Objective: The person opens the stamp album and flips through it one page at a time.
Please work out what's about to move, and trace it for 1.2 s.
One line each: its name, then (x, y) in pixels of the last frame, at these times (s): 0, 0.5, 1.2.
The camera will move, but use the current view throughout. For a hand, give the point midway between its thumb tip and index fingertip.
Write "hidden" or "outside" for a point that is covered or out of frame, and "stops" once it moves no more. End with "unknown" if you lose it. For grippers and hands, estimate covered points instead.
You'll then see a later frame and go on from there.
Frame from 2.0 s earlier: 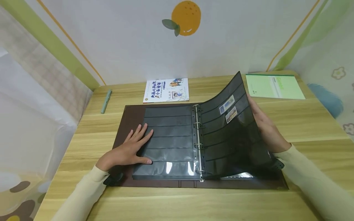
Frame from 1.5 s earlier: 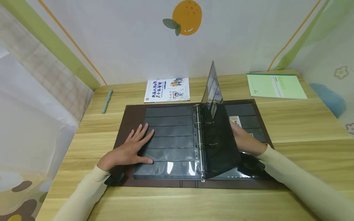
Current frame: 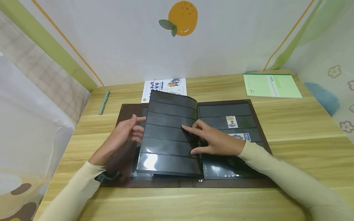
left hand: (142, 118) (150, 128) (150, 131)
right hand: (187, 140) (188, 141) (224, 125)

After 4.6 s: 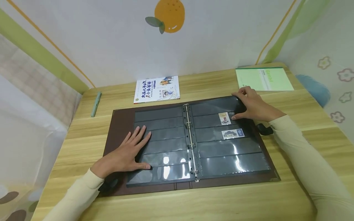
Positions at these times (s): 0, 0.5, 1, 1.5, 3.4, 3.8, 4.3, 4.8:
black stamp album page: (227, 136) (227, 135) (227, 134) (227, 135) (220, 126) (200, 125) (189, 125) hidden
right hand: (233, 107) (233, 103) (238, 98) (237, 102) (231, 114) (217, 109) (194, 126) unknown

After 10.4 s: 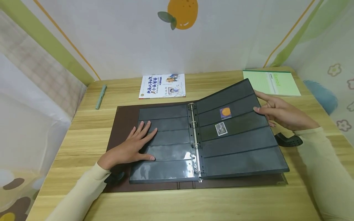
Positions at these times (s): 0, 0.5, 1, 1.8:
black stamp album page: (235, 131) (231, 126) (218, 130) (194, 127)
right hand: (256, 98) (245, 88) (221, 106) (200, 136)

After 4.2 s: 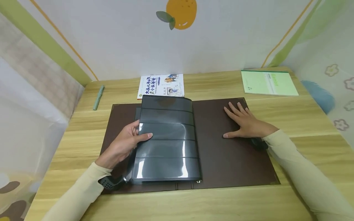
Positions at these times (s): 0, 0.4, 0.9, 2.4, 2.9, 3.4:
black stamp album page: (167, 138) (166, 139) (164, 139) (162, 144) stops
left hand: (151, 128) (150, 130) (144, 130) (132, 137) (150, 138) unknown

